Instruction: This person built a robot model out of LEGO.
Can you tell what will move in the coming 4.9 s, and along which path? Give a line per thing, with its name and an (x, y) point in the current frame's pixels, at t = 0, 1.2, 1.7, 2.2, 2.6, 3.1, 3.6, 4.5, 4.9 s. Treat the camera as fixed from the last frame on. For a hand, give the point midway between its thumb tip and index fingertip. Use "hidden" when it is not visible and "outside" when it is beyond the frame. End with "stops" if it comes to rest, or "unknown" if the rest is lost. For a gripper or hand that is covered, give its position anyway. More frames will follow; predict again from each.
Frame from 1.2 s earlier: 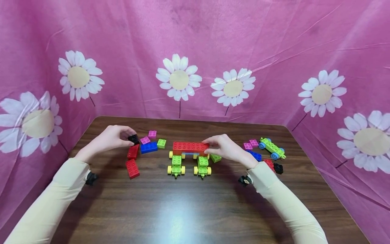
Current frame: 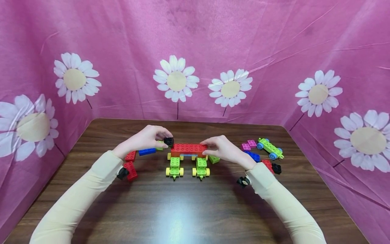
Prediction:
left hand: (172, 143) (174, 145) (174, 145) (175, 146) (176, 146) (178, 147) (180, 148) stops
right hand: (205, 151) (204, 150) (205, 150) (205, 150) (205, 150) (204, 150) (204, 150) (234, 139) (267, 147)

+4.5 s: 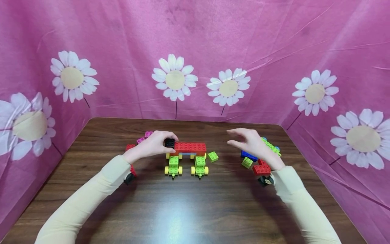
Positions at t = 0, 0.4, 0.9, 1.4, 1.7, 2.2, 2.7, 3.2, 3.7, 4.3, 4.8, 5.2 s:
black square brick: (274, 166) (274, 166) (274, 166) (274, 165) (272, 155) (246, 144) (228, 142) (218, 142) (210, 142) (207, 144) stops
right hand: (233, 138) (265, 146) (281, 163) (281, 166) (278, 157) (251, 146) (233, 143) (222, 143) (215, 143) (210, 144) stops

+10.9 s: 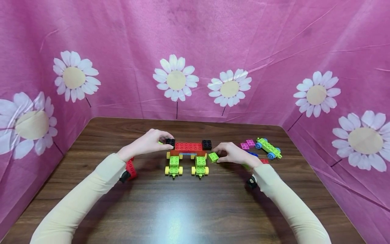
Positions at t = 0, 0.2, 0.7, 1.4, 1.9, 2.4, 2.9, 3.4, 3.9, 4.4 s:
lime green square brick: (214, 157) (214, 157) (216, 154) (216, 133) (203, 134) (192, 139) (187, 141) (184, 142) stops
right hand: (219, 158) (218, 158) (221, 154) (222, 134) (210, 135) (198, 140) (191, 142) (190, 143) stops

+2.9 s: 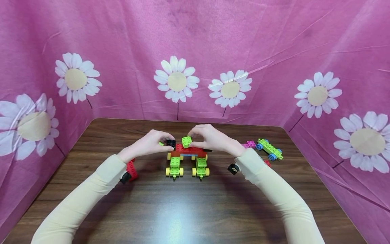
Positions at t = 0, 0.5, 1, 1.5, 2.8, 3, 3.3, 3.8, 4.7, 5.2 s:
right hand: (192, 143) (190, 144) (189, 146) (189, 145) (187, 147) (188, 147) (187, 148) (188, 146) (192, 143) (221, 133)

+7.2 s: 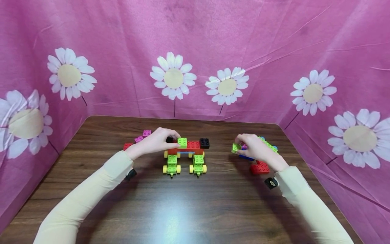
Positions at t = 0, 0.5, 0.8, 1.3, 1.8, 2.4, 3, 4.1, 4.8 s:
lime green square brick: (236, 148) (212, 134) (202, 134) (192, 142) stops
right hand: (241, 150) (216, 135) (205, 135) (195, 143) (193, 144) stops

